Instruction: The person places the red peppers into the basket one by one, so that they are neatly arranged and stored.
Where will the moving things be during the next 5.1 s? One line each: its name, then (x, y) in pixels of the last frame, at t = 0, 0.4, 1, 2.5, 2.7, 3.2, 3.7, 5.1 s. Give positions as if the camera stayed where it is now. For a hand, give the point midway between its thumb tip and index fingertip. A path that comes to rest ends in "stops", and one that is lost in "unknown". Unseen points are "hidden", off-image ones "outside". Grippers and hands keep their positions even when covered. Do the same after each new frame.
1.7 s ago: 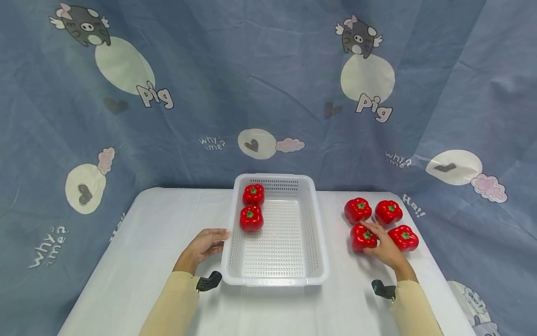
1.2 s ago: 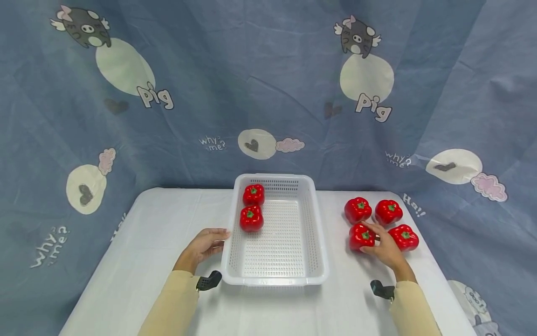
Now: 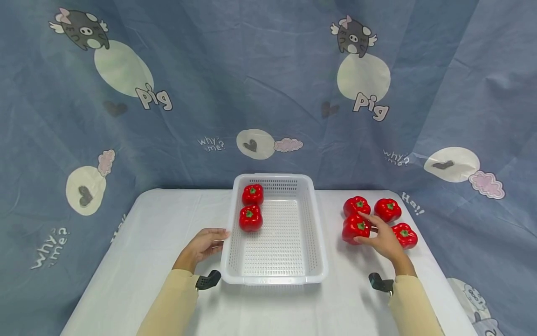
red bell pepper: (356, 230) (356, 224) (349, 220) (331, 215) (327, 213) (313, 215) (300, 214) (271, 225)
right hand: (349, 225) (350, 219) (343, 216) (324, 211) (319, 210) (307, 211) (293, 211) (263, 222)

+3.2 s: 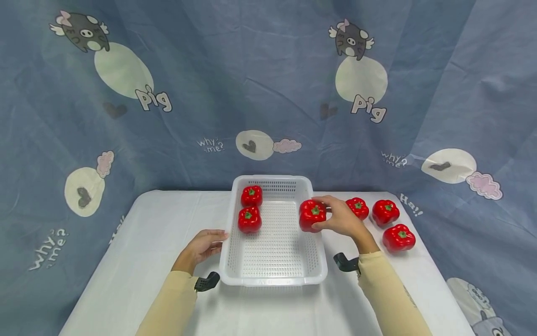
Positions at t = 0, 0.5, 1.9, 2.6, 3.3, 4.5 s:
red bell pepper: (312, 216) (299, 215) (270, 226) (261, 233) (255, 237) (250, 244)
right hand: (305, 212) (292, 212) (262, 223) (254, 229) (248, 233) (243, 240)

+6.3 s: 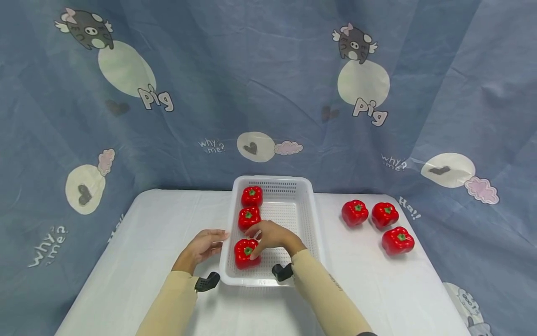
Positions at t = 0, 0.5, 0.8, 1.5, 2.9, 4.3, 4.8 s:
right hand: (241, 246) (258, 234) (270, 224) (303, 211) (368, 216) (385, 236) (386, 240)

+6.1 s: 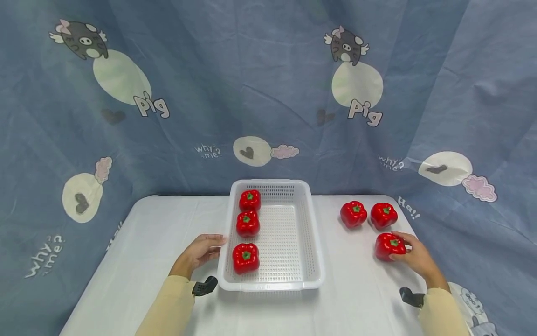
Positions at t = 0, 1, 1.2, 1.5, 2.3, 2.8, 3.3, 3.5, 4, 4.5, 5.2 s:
red bell pepper: (390, 246) (378, 241) (375, 237) (370, 232) (349, 219) (338, 211) (330, 200) (326, 196) (308, 191) (293, 194) (283, 199)
right hand: (381, 243) (372, 236) (368, 233) (361, 228) (342, 215) (331, 207) (323, 195) (319, 192) (302, 186) (286, 190) (274, 195)

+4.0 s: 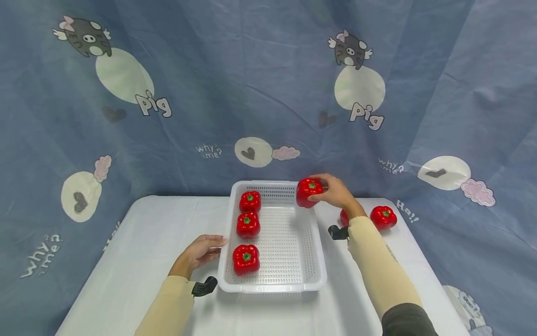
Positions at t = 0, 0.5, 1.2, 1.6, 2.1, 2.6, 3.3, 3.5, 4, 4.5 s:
red bell pepper: (310, 192) (294, 196) (284, 201) (279, 202) stops
right hand: (303, 188) (287, 191) (275, 197) (271, 198) (269, 200) (270, 201) (281, 197) (287, 195) (313, 195) (336, 201)

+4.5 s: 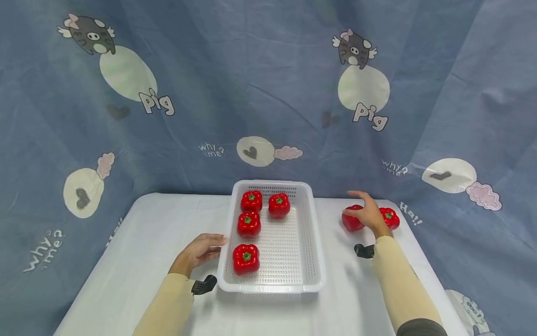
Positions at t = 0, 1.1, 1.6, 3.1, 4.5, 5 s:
red bell pepper: (353, 218) (352, 220) (351, 223) (346, 225) (322, 208) (304, 211)
right hand: (338, 202) (340, 215) (340, 219) (336, 220) (313, 204) (294, 206)

